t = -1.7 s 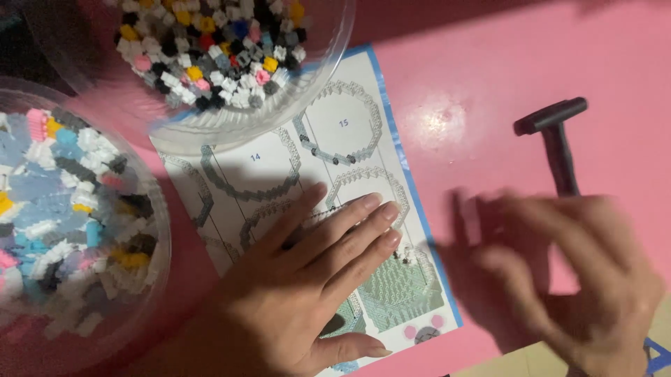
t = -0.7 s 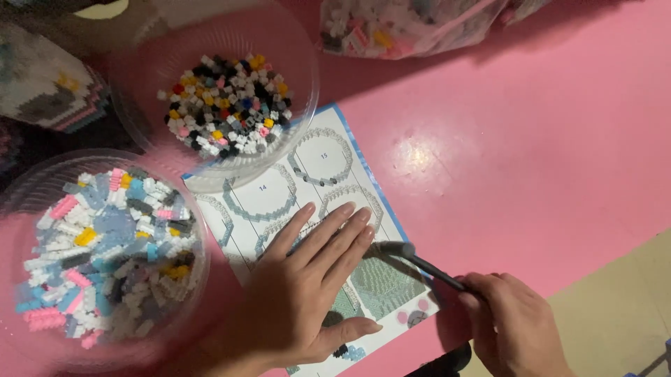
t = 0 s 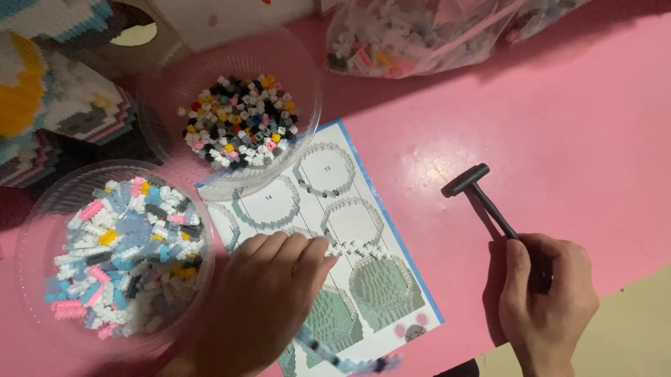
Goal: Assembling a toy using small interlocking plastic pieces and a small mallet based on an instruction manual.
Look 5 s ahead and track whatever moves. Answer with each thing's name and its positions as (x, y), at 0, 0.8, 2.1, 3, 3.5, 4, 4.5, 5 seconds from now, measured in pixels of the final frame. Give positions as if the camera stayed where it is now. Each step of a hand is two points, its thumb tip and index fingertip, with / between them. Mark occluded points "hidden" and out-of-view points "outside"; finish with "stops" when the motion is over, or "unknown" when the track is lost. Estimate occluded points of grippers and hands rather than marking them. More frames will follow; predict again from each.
partial ring of white, blue and black bricks: (338, 249) hidden hidden hidden (360, 252) stops
small white brick: hidden hidden hidden (394, 237) (372, 240) (370, 238) (369, 239) (370, 245)
left hand: (332, 263)/(317, 260) (357, 331)/(362, 248) outside/(338, 344) (359, 324)/(355, 240) (363, 318)/(353, 237) stops
right hand: (520, 245)/(524, 242) (494, 236)/(516, 222) outside (398, 259)/(401, 238) (382, 255)/(377, 240) (378, 253)/(377, 240) (383, 258)/(381, 241) (496, 232)/(517, 215)

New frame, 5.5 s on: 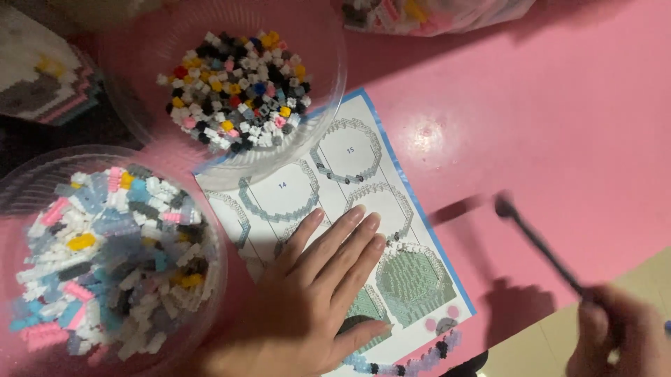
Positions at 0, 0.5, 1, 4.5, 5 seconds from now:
small black mallet: (549, 257) (502, 308) (497, 307) (520, 172) (520, 172)
left hand: (393, 326)/(382, 239) (393, 327)/(381, 238) (392, 325)/(380, 236) (370, 366)/(394, 319) (387, 340)/(409, 254)
right hand: (593, 313)/(586, 292) (536, 336)/(536, 351) (516, 330)/(512, 308) (123, 312)/(148, 326) (429, 265)/(412, 255)

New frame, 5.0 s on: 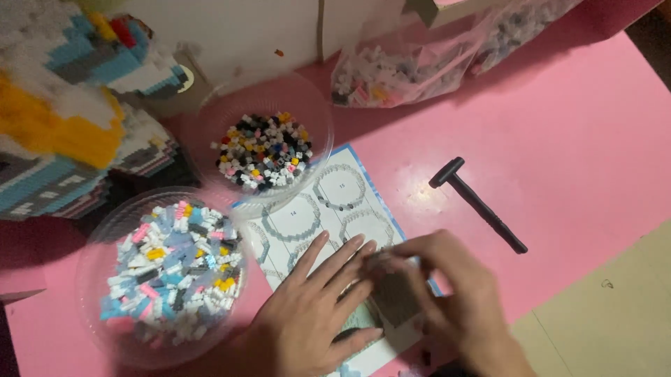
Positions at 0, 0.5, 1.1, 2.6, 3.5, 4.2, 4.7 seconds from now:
small black mallet: (479, 205) (479, 205) (479, 205) (479, 205) (482, 206) (486, 358) (449, 324)
small white brick: hidden (405, 265) (390, 269) (387, 260) (397, 267) stops
left hand: (377, 338)/(388, 265) (383, 329)/(379, 254) (387, 328)/(376, 253) (381, 321)/(379, 255) (381, 326)/(382, 259) stops
right hand: (397, 266)/(385, 261) (414, 266)/(411, 256) (399, 277)/(394, 262) (386, 284)/(391, 259) (504, 229)/(511, 219) (510, 366)/(510, 374) (503, 337)/(484, 336)

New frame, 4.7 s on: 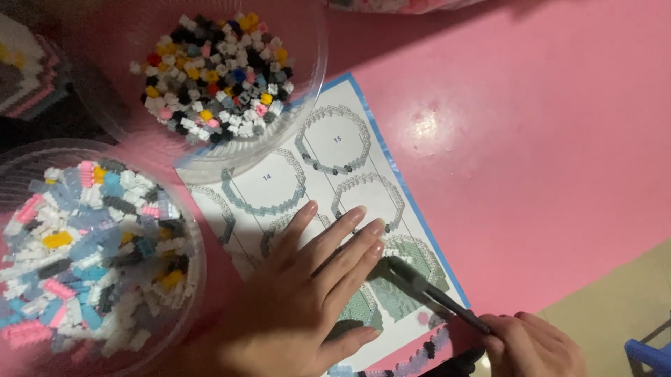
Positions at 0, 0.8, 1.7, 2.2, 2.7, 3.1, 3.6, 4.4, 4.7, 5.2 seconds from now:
small black mallet: (453, 306) (564, 170) (551, 168) stops
small white brick: hidden hidden hidden hidden hidden (427, 284) (426, 264) (406, 266) stops
left hand: (377, 334)/(384, 245) (379, 327)/(395, 257) (376, 332)/(395, 268) unknown
right hand: (516, 329)/(493, 325) (595, 212)/(592, 213) (390, 274)/(395, 253) (125, 248)/(141, 243) (119, 280)/(167, 315) (430, 297)/(432, 290) (429, 273)/(429, 241) (415, 266)/(409, 249) (411, 267)/(406, 248) (421, 258)/(410, 245)

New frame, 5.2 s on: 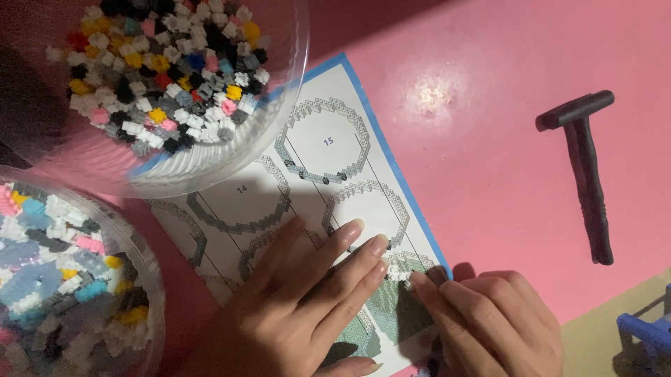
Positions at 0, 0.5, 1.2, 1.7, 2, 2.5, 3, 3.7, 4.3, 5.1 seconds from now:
small black mallet: (586, 174) (586, 174) (616, 222) (491, 353) (492, 343) (596, 181) stops
left hand: (389, 368)/(383, 264) (381, 358)/(385, 266) (377, 368)/(387, 275) outside/(388, 282) outside/(388, 279) (381, 369)/(391, 272) (386, 357)/(365, 241) (358, 296)/(378, 256) (365, 288)/(375, 252) outside/(379, 274)
right hand: (428, 292)/(415, 275) (424, 314)/(419, 273) (643, 271)/(648, 260) (515, 370)/(514, 343) outside/(512, 346) (618, 219)/(619, 215) (450, 284)/(478, 251) (404, 293)/(416, 265) (430, 292)/(432, 274) (422, 289)/(429, 261)

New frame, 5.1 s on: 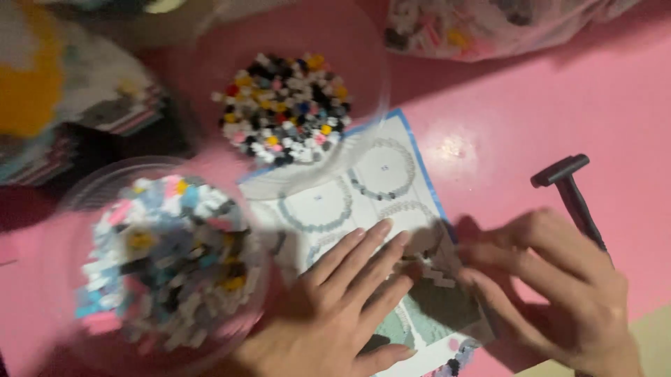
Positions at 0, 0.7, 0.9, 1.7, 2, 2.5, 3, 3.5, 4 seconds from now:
partial ring of white, blue and black bricks: (427, 272) (427, 272) (427, 272) (422, 275) (414, 285) (399, 292) stops
tiny white brick: hidden hidden hidden hidden (471, 288) (461, 292) (453, 296) stops
left hand: (415, 349)/(416, 271) (403, 376)/(404, 281) outside/(402, 282) (403, 300)/(417, 275) (411, 290)/(411, 290) (411, 292)/(428, 284) stops
right hand: (455, 270)/(460, 251) (273, 115)/(291, 107) (280, 112)/(303, 99) (460, 306)/(468, 298) (456, 304)/(473, 294) (453, 293)/(465, 295) (446, 299)/(455, 303) (441, 295)/(454, 301) (443, 291)/(456, 300)

